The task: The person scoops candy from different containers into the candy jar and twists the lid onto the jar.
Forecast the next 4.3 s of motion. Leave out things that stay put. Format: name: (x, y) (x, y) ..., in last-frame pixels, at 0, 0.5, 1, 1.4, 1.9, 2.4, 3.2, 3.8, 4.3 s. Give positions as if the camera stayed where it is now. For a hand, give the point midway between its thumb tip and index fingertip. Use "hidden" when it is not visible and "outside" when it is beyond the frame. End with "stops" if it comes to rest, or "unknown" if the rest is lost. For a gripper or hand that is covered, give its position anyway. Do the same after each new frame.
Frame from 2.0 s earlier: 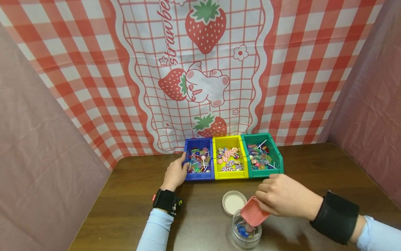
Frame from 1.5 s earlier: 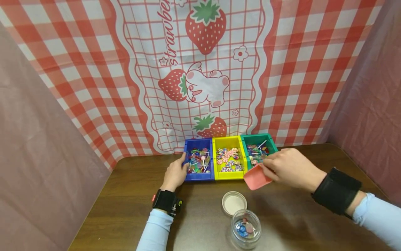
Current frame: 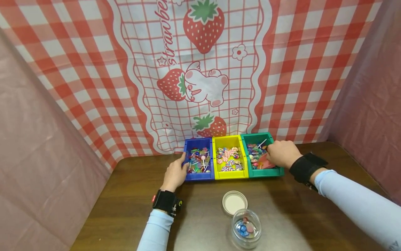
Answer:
right hand: (273, 155) (271, 157) (271, 156) (271, 156) (272, 157) (273, 157) (276, 155) (277, 160) (275, 164)

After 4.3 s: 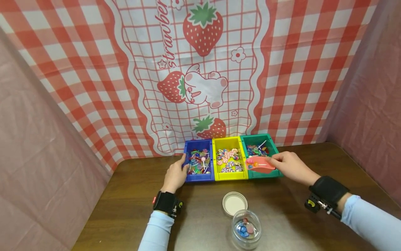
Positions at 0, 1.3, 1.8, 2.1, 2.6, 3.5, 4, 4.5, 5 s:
pink plastic scoop: (261, 165) (255, 197) (255, 209) (255, 211) (254, 215) (258, 206) (262, 177) (263, 155) (266, 150)
right hand: (274, 165) (266, 191) (263, 200) (263, 202) (261, 205) (266, 197) (273, 173) (276, 157) (276, 151)

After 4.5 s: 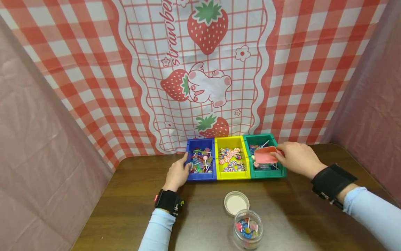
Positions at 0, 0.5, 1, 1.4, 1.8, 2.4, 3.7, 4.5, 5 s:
right hand: (279, 157) (279, 151) (271, 150) (271, 151) (271, 151) (268, 152) (270, 151) (275, 152) (277, 152)

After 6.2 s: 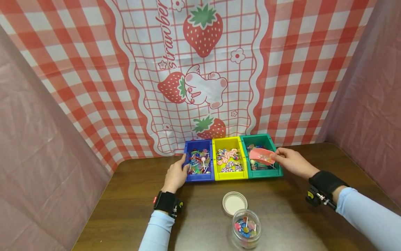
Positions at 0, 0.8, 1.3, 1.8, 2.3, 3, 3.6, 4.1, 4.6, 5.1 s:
pink plastic scoop: (262, 156) (256, 186) (255, 206) (257, 212) (257, 211) (257, 211) (253, 188) (245, 161) (235, 157) (235, 162)
right hand: (275, 157) (269, 184) (266, 200) (266, 206) (266, 206) (267, 205) (266, 185) (255, 160) (241, 155) (237, 155)

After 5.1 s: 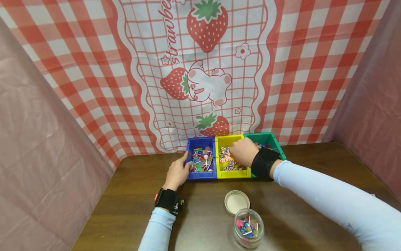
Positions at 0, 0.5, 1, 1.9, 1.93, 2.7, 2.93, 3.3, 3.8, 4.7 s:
pink plastic scoop: (238, 160) (237, 161) (235, 162) (230, 160) stops

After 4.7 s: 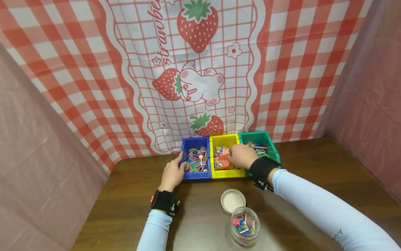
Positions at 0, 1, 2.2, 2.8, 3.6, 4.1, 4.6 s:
pink plastic scoop: (222, 161) (222, 158) (223, 158) (226, 156) (232, 154) (239, 173) (245, 199)
right hand: (232, 158) (232, 154) (236, 154) (240, 153) (246, 153) (253, 166) (257, 189)

